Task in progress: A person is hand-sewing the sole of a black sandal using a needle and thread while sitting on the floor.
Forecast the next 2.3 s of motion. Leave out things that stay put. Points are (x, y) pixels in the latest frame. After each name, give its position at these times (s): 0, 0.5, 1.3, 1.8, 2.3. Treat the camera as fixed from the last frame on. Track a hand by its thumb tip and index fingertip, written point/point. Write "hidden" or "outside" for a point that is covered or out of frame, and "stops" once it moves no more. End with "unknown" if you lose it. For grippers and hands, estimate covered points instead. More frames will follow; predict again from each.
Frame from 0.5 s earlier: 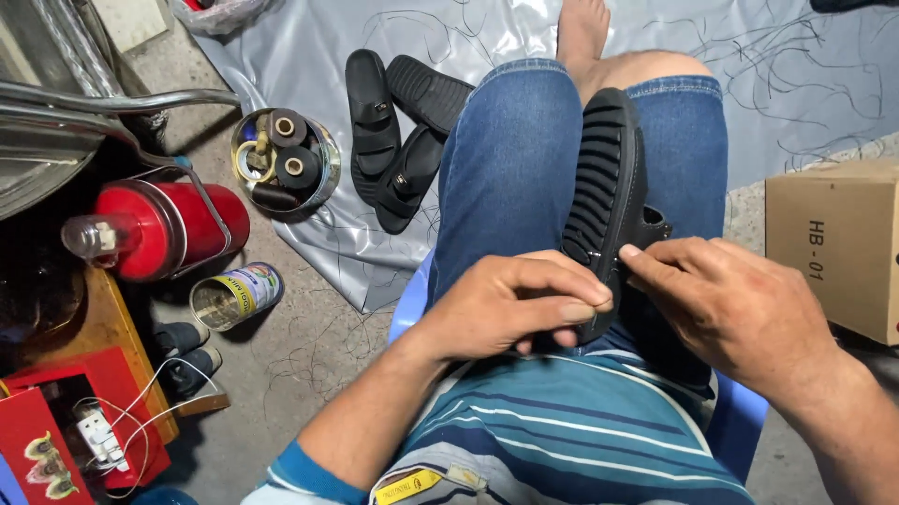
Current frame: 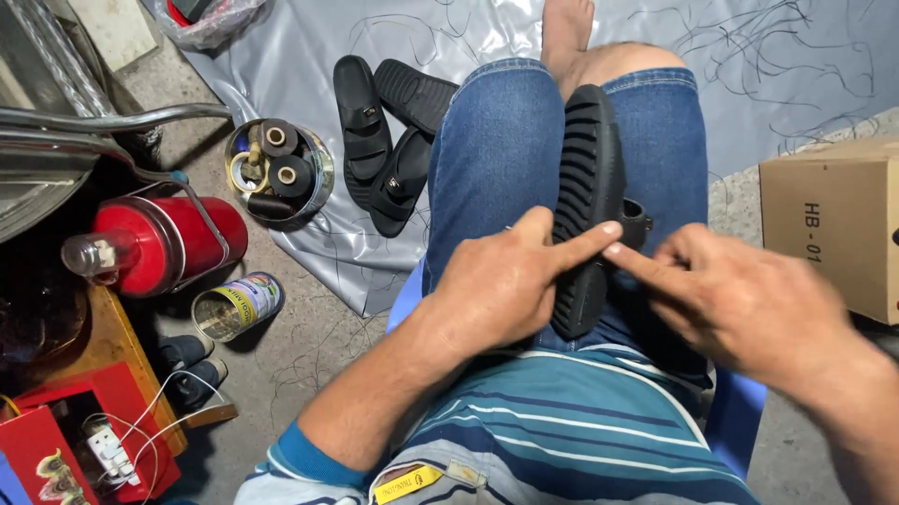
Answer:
black sewing thread: hidden (656, 276) (776, 240) (634, 260) (629, 215)
left hand: (550, 274)/(615, 226) (613, 266)/(618, 252) (571, 299)/(577, 260) (568, 361)/(591, 356) (526, 280)/(580, 234)
right hand: (658, 313)/(615, 248) (657, 310)/(645, 225) (740, 287)/(747, 259) (650, 267)/(645, 253) (640, 220)/(646, 213)

